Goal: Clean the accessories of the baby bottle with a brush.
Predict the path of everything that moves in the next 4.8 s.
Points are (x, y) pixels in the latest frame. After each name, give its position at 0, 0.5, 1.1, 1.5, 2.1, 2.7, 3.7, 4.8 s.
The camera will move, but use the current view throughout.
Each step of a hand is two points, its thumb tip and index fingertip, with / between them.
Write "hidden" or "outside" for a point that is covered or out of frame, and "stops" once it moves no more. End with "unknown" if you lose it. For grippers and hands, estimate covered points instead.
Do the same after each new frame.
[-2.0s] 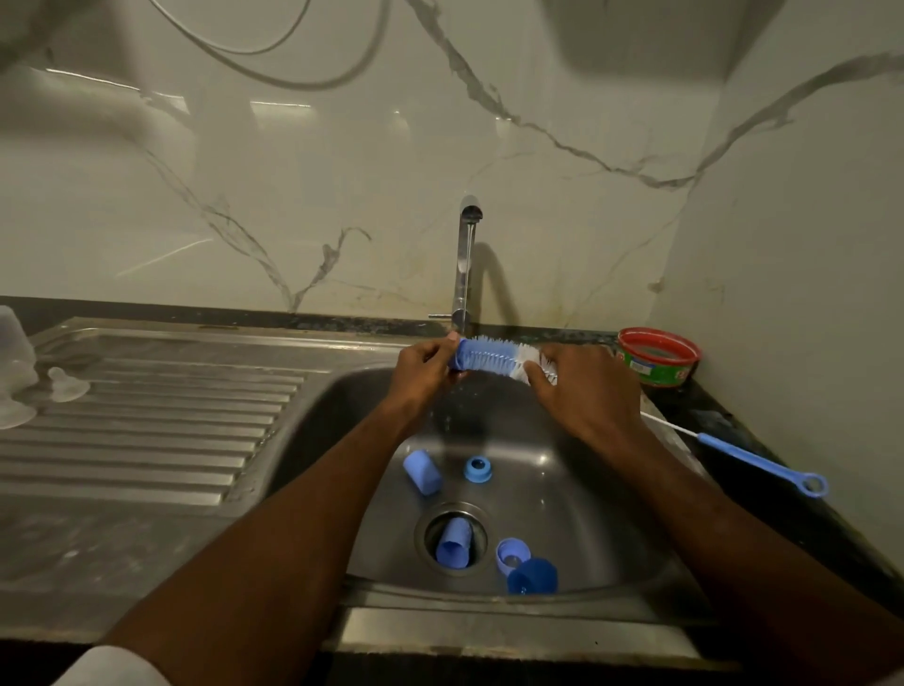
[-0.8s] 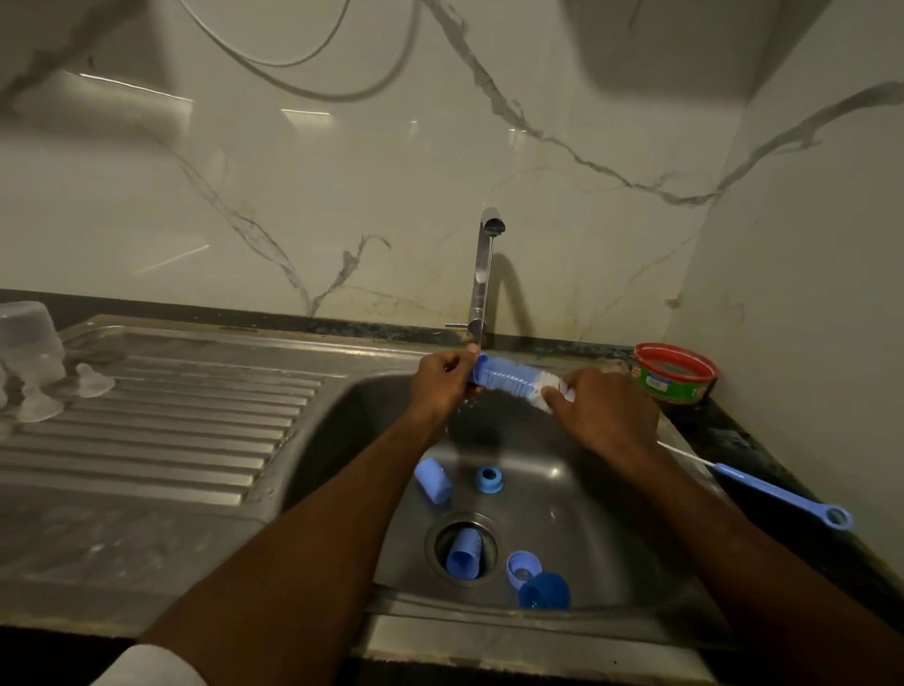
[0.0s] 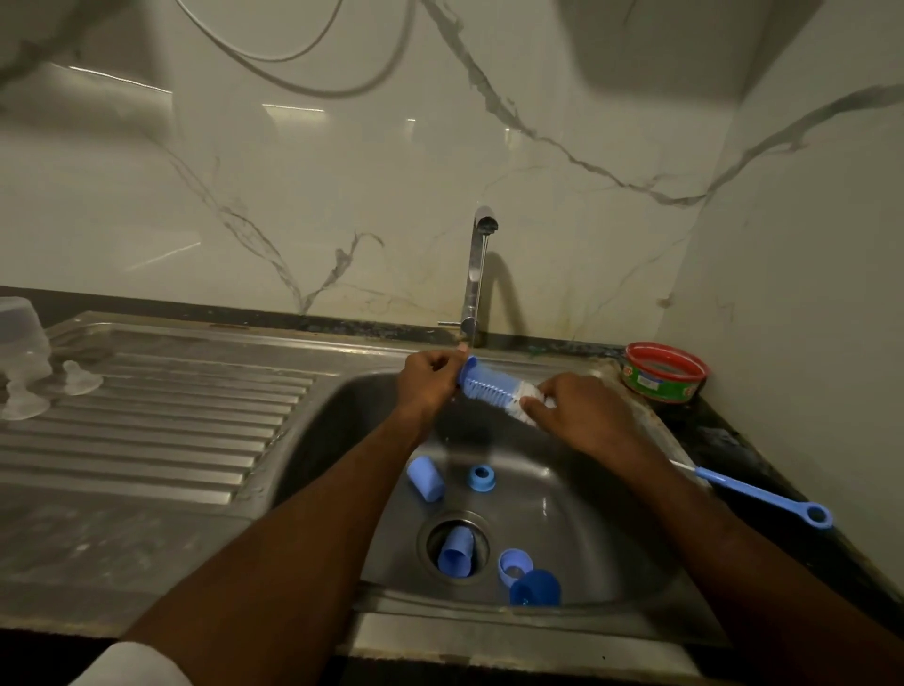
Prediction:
blue and white bottle brush: (517, 395) (506, 385) (521, 369) (515, 378) (522, 391) (526, 372) (514, 392) (531, 401)
left hand: (462, 349)/(466, 357) (448, 352)/(453, 361) (463, 367)/(471, 372) (449, 353)/(460, 364) (465, 355)/(470, 360) (464, 355)/(474, 368) (464, 357)/(468, 367) (484, 385)/(476, 356)
right hand: (524, 395)/(535, 390) (516, 386)/(524, 382) (526, 373)/(539, 369) (521, 377)/(535, 369) (528, 390)/(544, 393) (538, 367)/(553, 368) (520, 392)/(534, 387) (539, 397)/(557, 395)

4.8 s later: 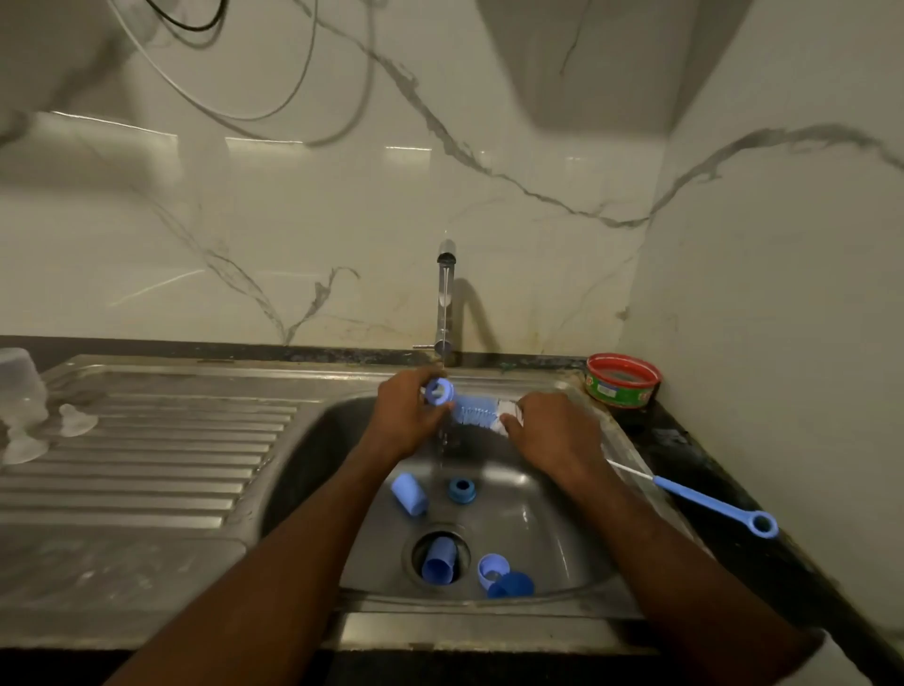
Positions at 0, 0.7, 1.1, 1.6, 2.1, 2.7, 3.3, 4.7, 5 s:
blue and white bottle brush: (497, 414) (484, 419) (484, 409) (473, 419) (199, 398) (133, 417) (444, 425) (501, 430) (493, 429)
periwinkle bottle collar ring: (439, 392) (416, 436) (414, 411) (411, 430) (88, 437) (35, 462) (33, 472) stops
light blue bottle collar ring: (462, 489) (462, 489) (462, 489) (462, 489) (462, 489) (462, 489) (462, 489) (432, 382) (440, 381)
left hand: (453, 403)/(445, 376) (423, 442)/(407, 429) (422, 433)/(410, 418) (430, 433)/(406, 433) (99, 442)/(78, 431) (43, 464)/(8, 443) (403, 463)/(391, 443) (437, 390)/(423, 384) (448, 389)/(441, 371)
right hand: (503, 411)/(521, 408) (488, 420)/(509, 418) (487, 417)/(506, 416) (480, 419)/(497, 434) (198, 401)/(233, 409) (129, 419)/(169, 421) (448, 426)/(468, 427) (514, 429)/(520, 422) (503, 427)/(514, 414)

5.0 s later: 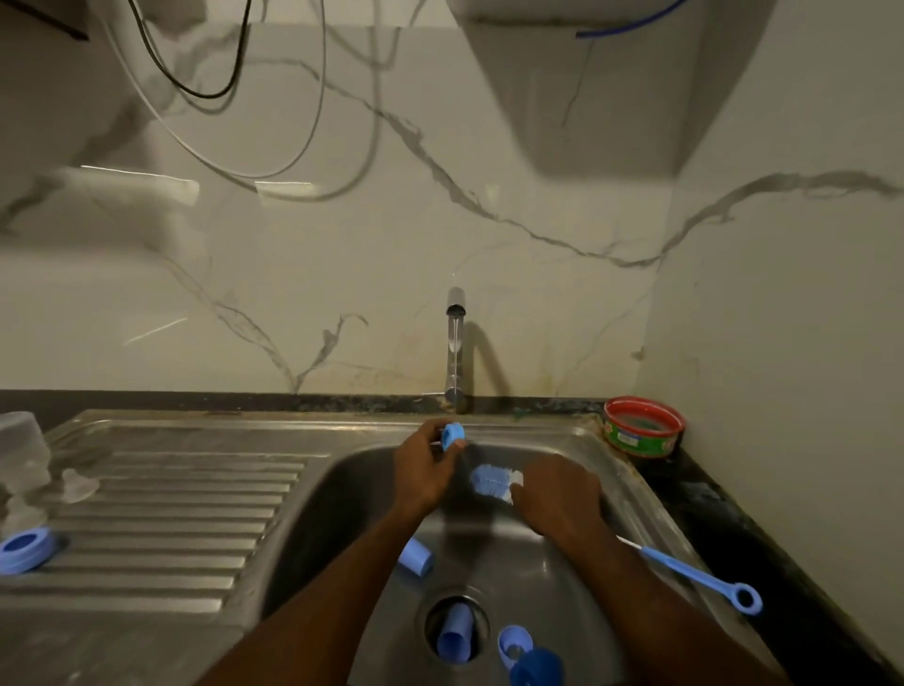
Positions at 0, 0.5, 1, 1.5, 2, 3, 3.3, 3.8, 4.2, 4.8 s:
blue and white bottle brush: (508, 484) (502, 484) (513, 448) (499, 422) (481, 430) (480, 433) (488, 411) (499, 421) (493, 417) (489, 435)
light blue bottle collar ring: (452, 436) (453, 437) (438, 443) (485, 445) (443, 441) (441, 430) (475, 429) (459, 416) (476, 432) (457, 428)
left hand: (460, 441)/(452, 422) (443, 431)/(448, 425) (445, 443)/(437, 428) (489, 448)/(486, 431) (433, 426)/(447, 434) (438, 430)/(446, 428) (468, 425)/(471, 423) (453, 420)/(459, 420) (474, 432)/(480, 431) (458, 427)/(458, 429)
right hand: (519, 482)/(530, 467) (511, 480)/(521, 467) (518, 450)/(533, 454) (517, 444)/(521, 449) (497, 459)/(505, 444) (486, 460)/(503, 439) (489, 447)/(507, 417) (511, 441)/(520, 442) (498, 436)/(512, 427) (495, 438)/(507, 434)

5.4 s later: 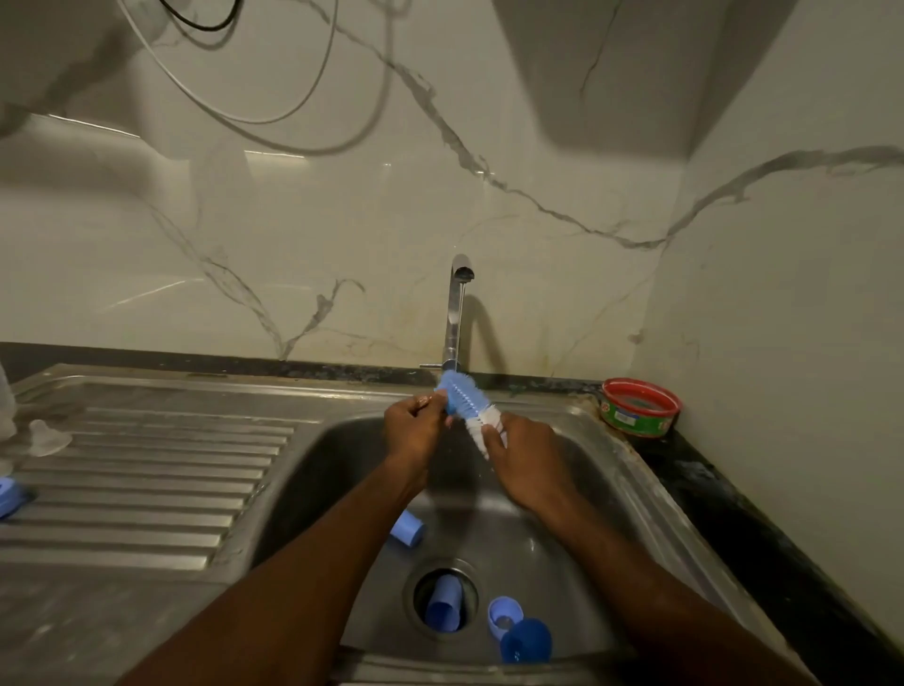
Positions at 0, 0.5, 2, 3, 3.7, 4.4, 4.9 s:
blue and white bottle brush: (479, 414) (485, 433) (489, 400) (472, 383) (491, 400) (468, 382) (473, 377)
light blue bottle collar ring: (445, 396) (452, 398) (471, 400) (460, 403) (450, 405) (457, 398) (461, 393)
left hand: (444, 396)/(446, 396) (451, 400)/(450, 397) (468, 405)/(464, 397) (456, 405)/(477, 400) (443, 397)/(454, 395) (462, 397)/(468, 395) (455, 401)/(475, 392)
right hand: (487, 415)/(497, 412) (492, 437)/(489, 461) (487, 430)/(508, 419) (482, 392)/(493, 385) (493, 404)/(508, 399) (479, 415)/(491, 391) (485, 406)/(494, 376)

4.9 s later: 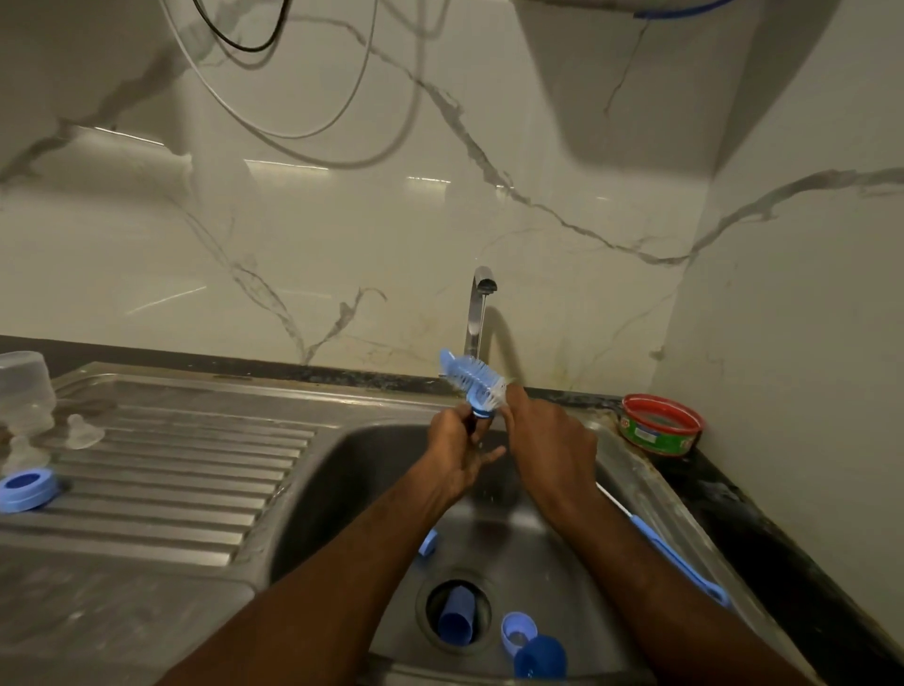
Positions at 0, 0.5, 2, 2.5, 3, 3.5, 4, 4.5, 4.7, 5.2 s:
blue and white bottle brush: (493, 388) (497, 387) (516, 437) (517, 430) (527, 434) (513, 449) (507, 430) (524, 434) (504, 447) (527, 433)
light blue bottle collar ring: (480, 403) (487, 418) (460, 412) (461, 424) (468, 423) (466, 424) (459, 424) (465, 423) (455, 422) (455, 428)
left hand: (474, 411)/(494, 403) (478, 412)/(496, 408) (452, 392)/(466, 415) (456, 404)/(468, 425) (461, 407)/(474, 425) (457, 408)/(464, 421) (453, 409)/(463, 422) (462, 411)/(471, 423) (448, 407)/(456, 420) (449, 414)/(455, 428)
right hand: (504, 417)/(514, 388) (503, 400)/(514, 393) (521, 436)/(533, 429) (526, 430)/(540, 421) (532, 433)/(553, 431) (517, 449)/(531, 447) (514, 431)/(528, 429) (533, 433)/(551, 433) (512, 448)/(525, 441) (533, 434)/(550, 428)

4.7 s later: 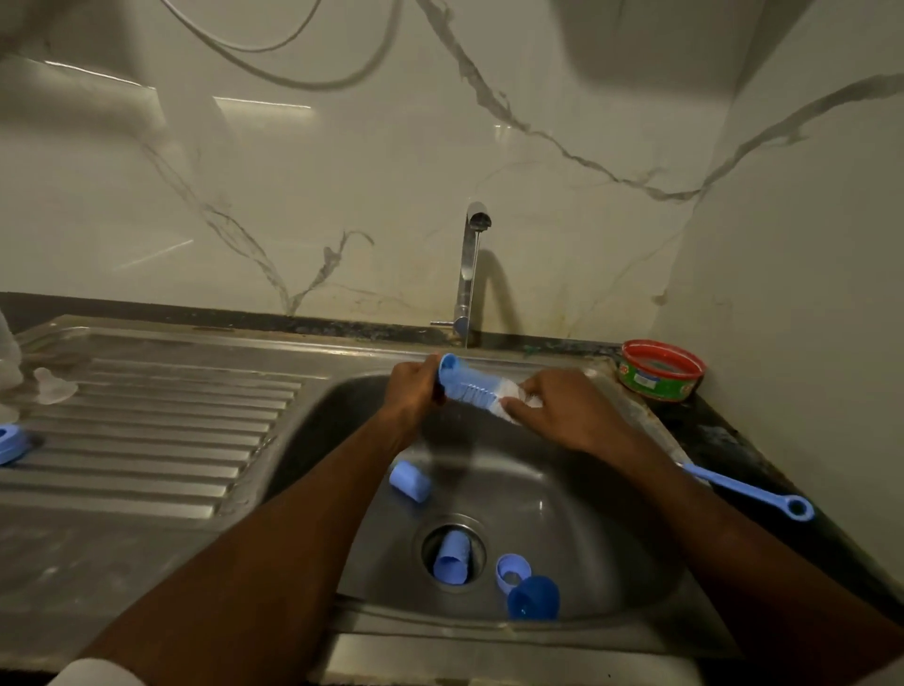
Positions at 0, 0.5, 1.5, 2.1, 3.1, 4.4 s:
blue and white bottle brush: (499, 395) (524, 380) (522, 391) (507, 379) (519, 407) (508, 396)
light blue bottle collar ring: (448, 371) (449, 376) (461, 380) (451, 371) (467, 382) (456, 370)
left hand: (441, 355)/(450, 369) (441, 362)/(448, 376) (455, 359)/(467, 379) (444, 352)/(457, 372) (460, 365)/(464, 378) (448, 355)/(453, 363)
right hand: (507, 395)/(521, 389) (529, 380)/(547, 375) (527, 391)/(548, 389) (513, 381)/(530, 384) (521, 406)/(544, 410) (511, 397)/(512, 375)

